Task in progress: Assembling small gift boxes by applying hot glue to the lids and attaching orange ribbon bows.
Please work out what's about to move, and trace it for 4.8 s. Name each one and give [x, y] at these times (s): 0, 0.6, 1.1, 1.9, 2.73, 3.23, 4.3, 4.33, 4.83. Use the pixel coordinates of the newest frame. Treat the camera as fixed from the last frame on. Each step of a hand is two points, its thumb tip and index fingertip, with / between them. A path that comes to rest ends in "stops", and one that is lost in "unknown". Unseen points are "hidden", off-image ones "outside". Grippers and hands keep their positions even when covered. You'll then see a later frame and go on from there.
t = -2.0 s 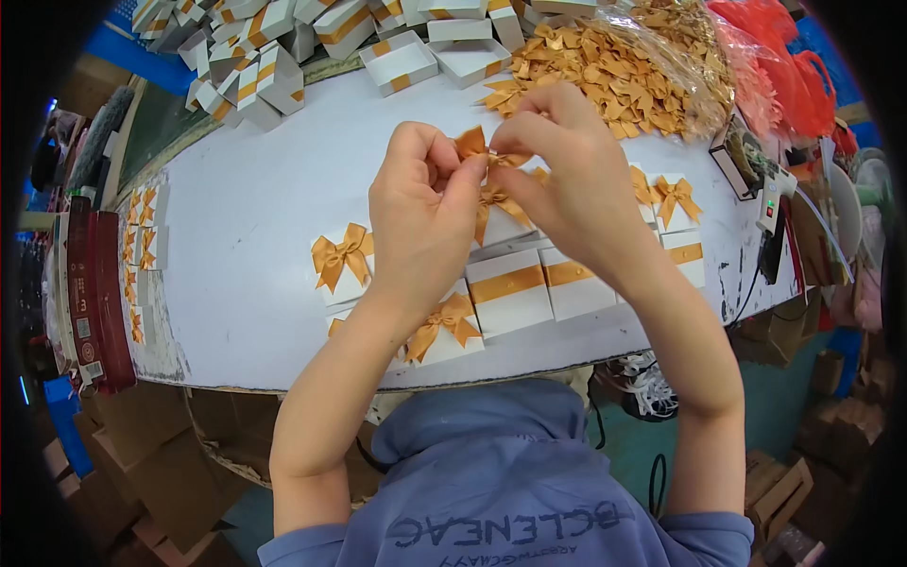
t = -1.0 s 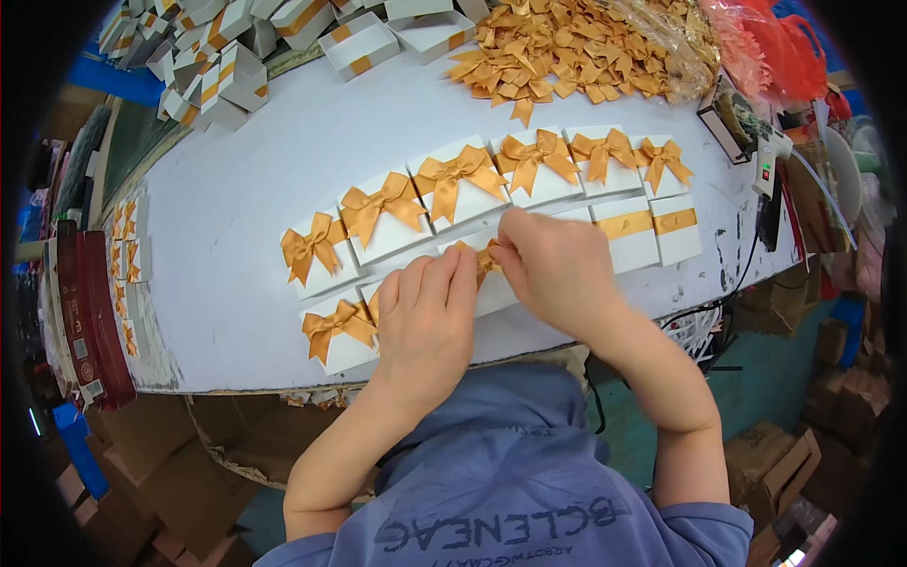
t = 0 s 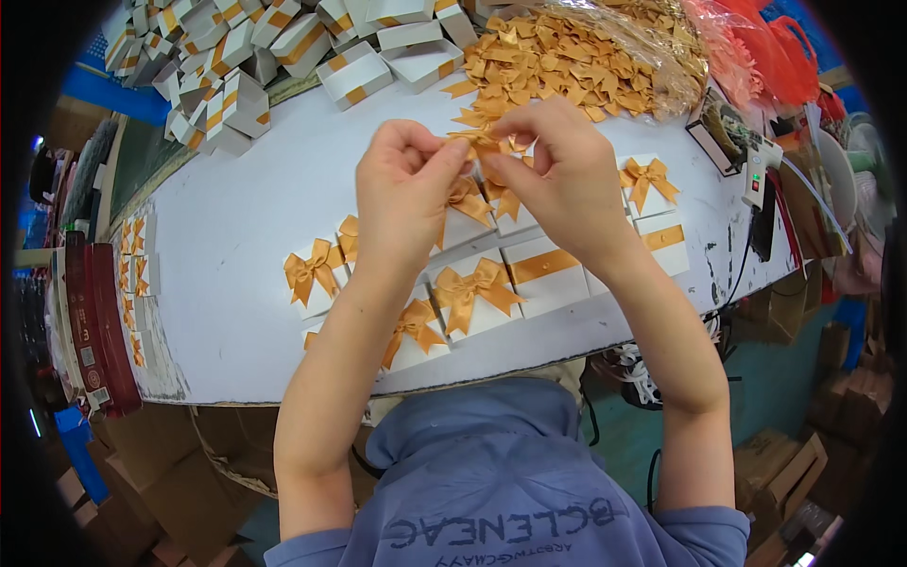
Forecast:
orange ribbon bow: [485, 140] [537, 257] [547, 263] stops
orange ribbon bow: hidden hidden hidden hidden [503, 174] [561, 233] [612, 253] [613, 253] [600, 242]
left hand: [462, 139]/[440, 143] [515, 250]/[478, 233] [523, 276]/[532, 250] [517, 298]/[534, 256] [466, 125]/[469, 151] [548, 234]/[526, 207] [600, 263]/[600, 250] [600, 260]/[602, 249] [587, 255]/[598, 232]
right hand: [501, 152]/[507, 133] [550, 255]/[553, 251] [559, 249]/[566, 246] [547, 174]/[555, 168] [534, 160]/[531, 150] [595, 246]/[592, 233] [628, 251]/[627, 253] [629, 248]/[628, 250] [616, 232]/[621, 233]

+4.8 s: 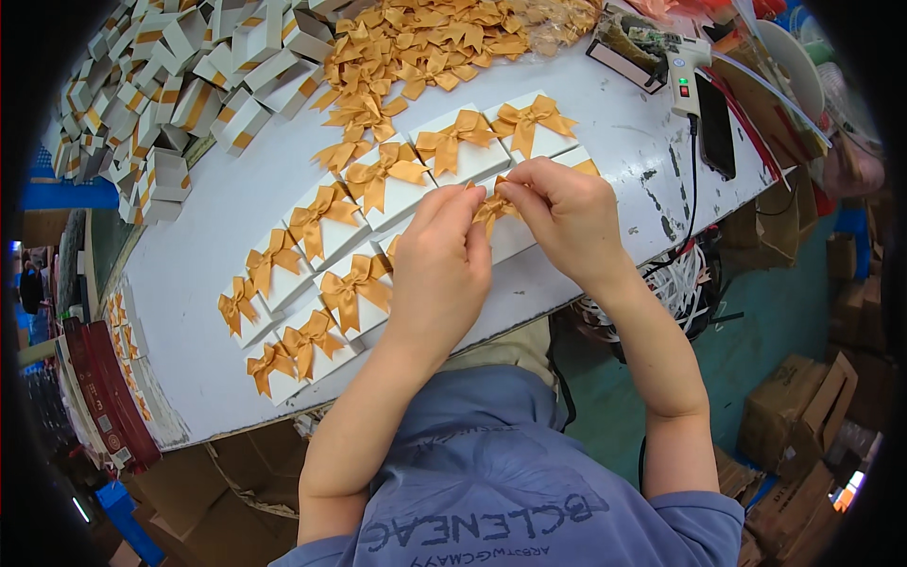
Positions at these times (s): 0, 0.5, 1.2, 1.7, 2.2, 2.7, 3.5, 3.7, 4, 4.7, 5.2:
orange ribbon bow: hidden hidden [360, 98] [349, 92] [467, 117] [552, 160] [568, 178] [574, 178] [575, 180] stops
left hand: [475, 223]/[482, 195] [480, 238]/[480, 206] [462, 233]/[467, 186] [327, 141]/[313, 123] [438, 132]/[421, 128] [533, 167]/[541, 147] [541, 214]/[552, 178] [538, 219]/[553, 179] [543, 228]/[549, 185] [333, 350]/[293, 297] [297, 307]/[250, 268]
right hand: [506, 189]/[513, 187] [509, 193]/[518, 187] [390, 99]/[385, 99] [380, 102]/[386, 96] [476, 113]/[472, 123] [561, 145]/[561, 148] [571, 173]/[587, 158] [578, 191]/[595, 154] [556, 251]/[564, 172] [414, 311]/[401, 199] [301, 318]/[269, 244]

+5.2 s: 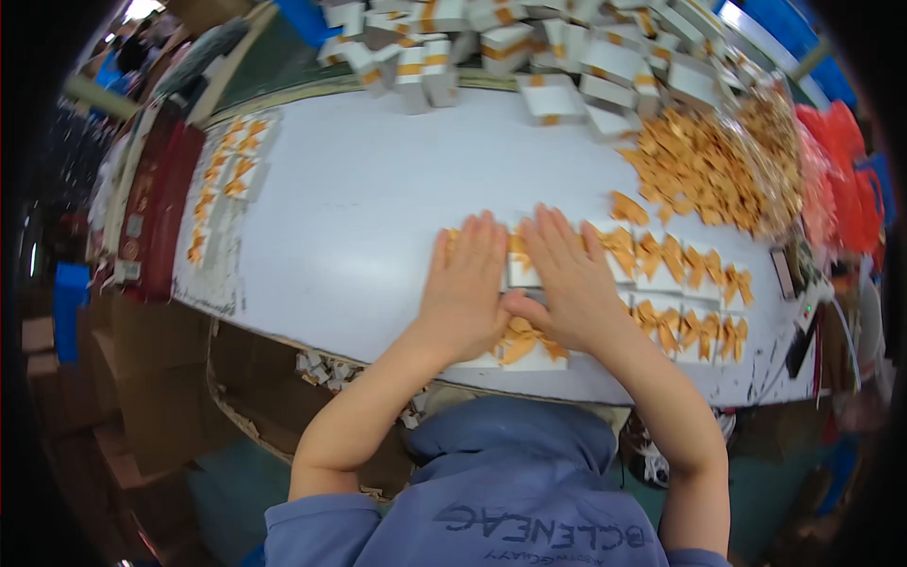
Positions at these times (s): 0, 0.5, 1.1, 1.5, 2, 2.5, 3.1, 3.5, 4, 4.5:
orange ribbon bow: [716, 332] [716, 332] [716, 332] [716, 332] [716, 332] [716, 332] [699, 333] [690, 333] hidden hidden
white lid with orange bow: [456, 252] [235, 228] [241, 218] stops
white lid with orange bow: [619, 256] [619, 256] [619, 256] [619, 256] [619, 256] [619, 256] [596, 254] [583, 253] hidden hidden
white lid with orange bow: [614, 251] [614, 251] [614, 251] [614, 251] [614, 251] [614, 251] [614, 251] [632, 257] hidden hidden
white lid with orange bow: [659, 262] [659, 262] [659, 262] [659, 262] [659, 262] [659, 262] [659, 262] [680, 271] hidden hidden
white lid with orange bow: [703, 274] [703, 274] [703, 274] [703, 274] [703, 274] [703, 274] [703, 274] [720, 289] hidden hidden
left hand: [509, 290]/[491, 225] [257, 209]/[228, 195] [616, 320]/[622, 235] [581, 312]/[598, 241] [539, 297]/[552, 222] [600, 352]/[623, 254] [619, 309]/[624, 231] [515, 299]/[527, 237] [398, 316]/[389, 257] [406, 63]/[381, 54]
right hand: [512, 303]/[533, 224] [518, 304]/[540, 219] [618, 283]/[648, 229] [675, 282]/[708, 237] [707, 296]/[742, 252] [627, 363]/[675, 285] [629, 306]/[654, 238] [712, 322]/[732, 281] [417, 381]/[427, 322] [534, 223]/[538, 176]

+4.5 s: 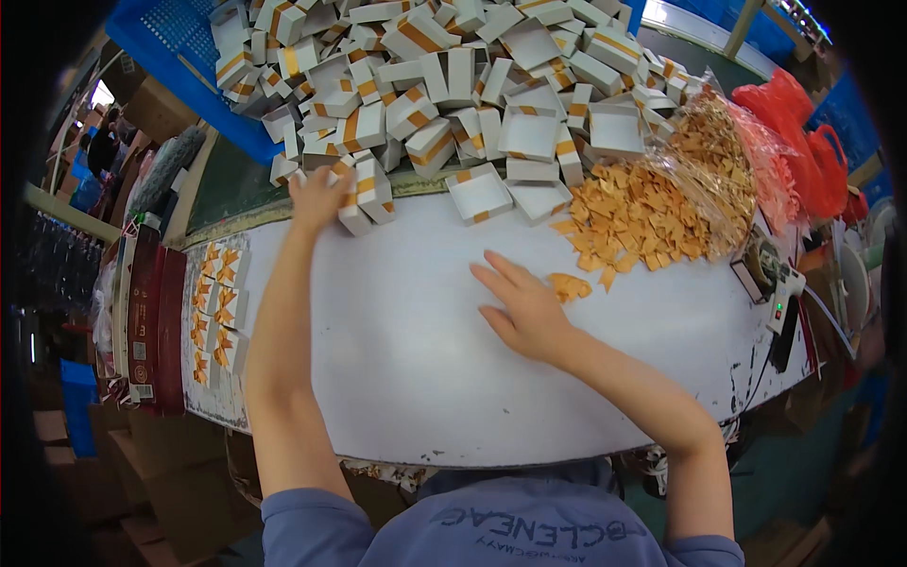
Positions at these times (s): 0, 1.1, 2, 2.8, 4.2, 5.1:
white lid with orange band: hidden [363, 303] [339, 350] [432, 394] stops
white lid with orange band: [371, 191] [465, 290] [465, 290] [465, 290] [492, 388] [492, 388]
white lid with orange band: hidden [431, 356] [461, 363] [461, 363] [551, 385] [552, 385]
white lid with orange band: hidden [549, 306] [549, 306] [549, 306] [605, 374] [607, 374]
white lid with orange band: [478, 193] [478, 193] [478, 193] [478, 193] [380, 404] [381, 404]
white lid with orange band: [540, 198] [540, 198] [540, 198] [540, 198] [646, 355] [651, 362]
white lid with orange band: hidden hidden hidden [541, 141] [541, 141] [472, 198]
left hand: [346, 174]/[324, 165] [381, 324]/[353, 280] [339, 337]/[300, 318] [487, 339]/[472, 279] [358, 386]/[343, 360] [400, 235]/[393, 214]
right hand: [483, 313]/[477, 270] [446, 395]/[435, 373] [482, 373]/[476, 339] [566, 364]/[550, 306] [635, 369]/[659, 321] [485, 244]/[496, 224]

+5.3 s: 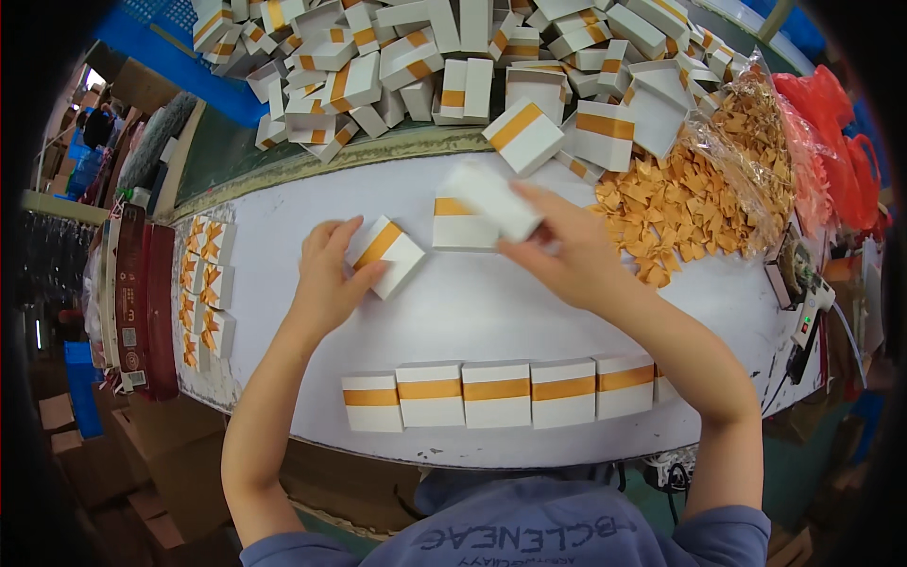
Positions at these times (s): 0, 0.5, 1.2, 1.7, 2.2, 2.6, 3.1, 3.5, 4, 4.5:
white lid with orange band: [385, 257] [368, 269] [345, 286] [327, 289] [327, 289] [327, 289] [327, 289] [327, 289] [321, 291] [329, 280]
white lid with orange band: [492, 198] [384, 201] [376, 255] stops
white lid with orange band: hidden [534, 164] [480, 230] [482, 238] [434, 251] [434, 251] [434, 251] [434, 251] [434, 251] [406, 246]
white lid with orange band: [523, 136] [523, 136] [523, 136] [504, 153] [533, 221] [501, 233] stops
white lid with orange band: [604, 136] [604, 136] [604, 136] [604, 136] [623, 111] [645, 211] [571, 244] [578, 245] [627, 305] [716, 290]
white lid with orange band: hidden hidden hidden hidden [592, 138] [592, 136] [253, 265] [286, 342] [297, 323] [299, 313]
left hand: [385, 266]/[368, 222] [405, 245]/[370, 170] [378, 314]/[337, 243] [464, 287]/[483, 207] [531, 270]/[521, 190] [553, 161]/[564, 134] [231, 312]/[248, 284] [264, 363]/[267, 353] [332, 358]/[279, 282] [500, 288]/[490, 197]
right hand: [514, 238]/[528, 226] [545, 194]/[570, 183] [495, 251]/[552, 235] [515, 198]/[528, 151] [616, 147]/[635, 101] [653, 223]/[655, 203] [608, 242]/[608, 210] [642, 239]/[619, 193] [639, 351]/[626, 274] [714, 331]/[718, 263]

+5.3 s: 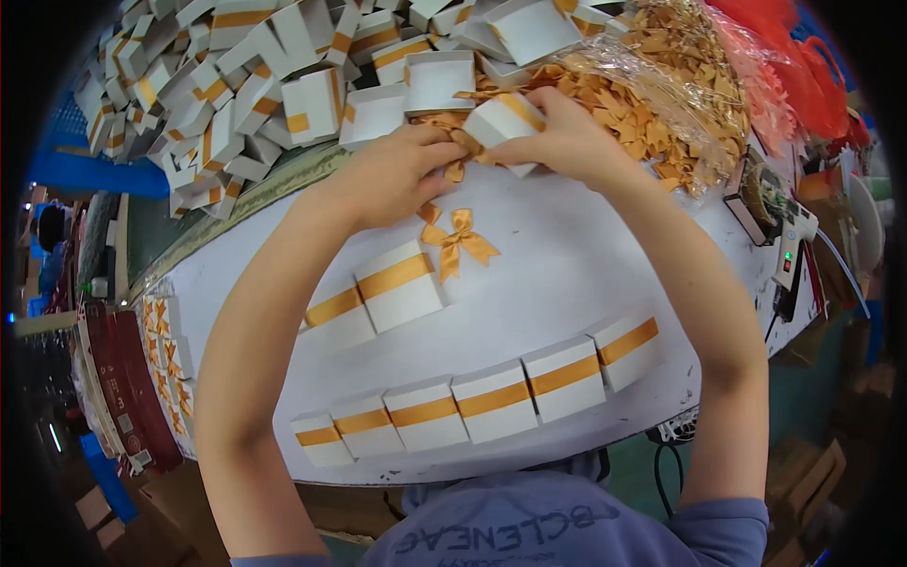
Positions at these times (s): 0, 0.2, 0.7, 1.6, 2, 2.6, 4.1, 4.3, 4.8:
white lid with orange band: [367, 425] [367, 425] [367, 425] [367, 425] [420, 413] [463, 412] stops
white lid with orange band: [427, 415] [427, 415] [427, 415] [427, 415] [488, 403] [534, 397] [534, 397] hidden hidden
white lid with orange band: [495, 403] [495, 403] [495, 403] [495, 403] [557, 389] [595, 371] [595, 371] hidden hidden
white lid with orange band: [563, 378] [563, 378] [563, 378] [563, 378] [620, 357] [645, 336] [645, 336] [645, 336] hidden
white lid with orange band: [322, 439] [322, 439] [322, 439] [322, 439] [375, 438] [397, 427] stops
white lid with orange band: [252, 339] [254, 337] [258, 333] [342, 366] [393, 347] [434, 340] stops
white lid with orange band: [280, 308] [282, 307] [285, 305] [402, 343] [463, 321] [507, 316] stops
white lid with orange band: [337, 315] [337, 315] [337, 315] [337, 315] [536, 320] [582, 309] stops
white lid with orange band: [400, 285] [400, 285] [400, 285] [400, 285] [599, 298] [641, 281] stops
white lid with orange band: [506, 130] [510, 259] [492, 263] [609, 299] [657, 281] [691, 276] stops
white lid with orange band: hidden hidden hidden [298, 403] [350, 381] [359, 354] [378, 364] stops
white hot glue gun: [787, 227] [787, 227] [787, 227] [787, 227] [787, 227] [785, 219] [629, 380] [439, 403] [444, 395]
left hand: [439, 188]/[459, 154] [357, 260]/[368, 216] [296, 358]/[252, 295] [339, 442]/[289, 364] [388, 422]/[351, 372] [363, 395]/[336, 360] [394, 383]/[337, 331] [401, 380]/[345, 330] [404, 381]/[343, 331]
right hand: [495, 156]/[524, 108] [529, 297]/[499, 209] [521, 299]/[479, 229] [609, 332]/[609, 272] [618, 357]/[628, 300] [775, 266]/[796, 258] [630, 415]/[610, 365] [473, 436]/[466, 411] [482, 426]/[478, 403]

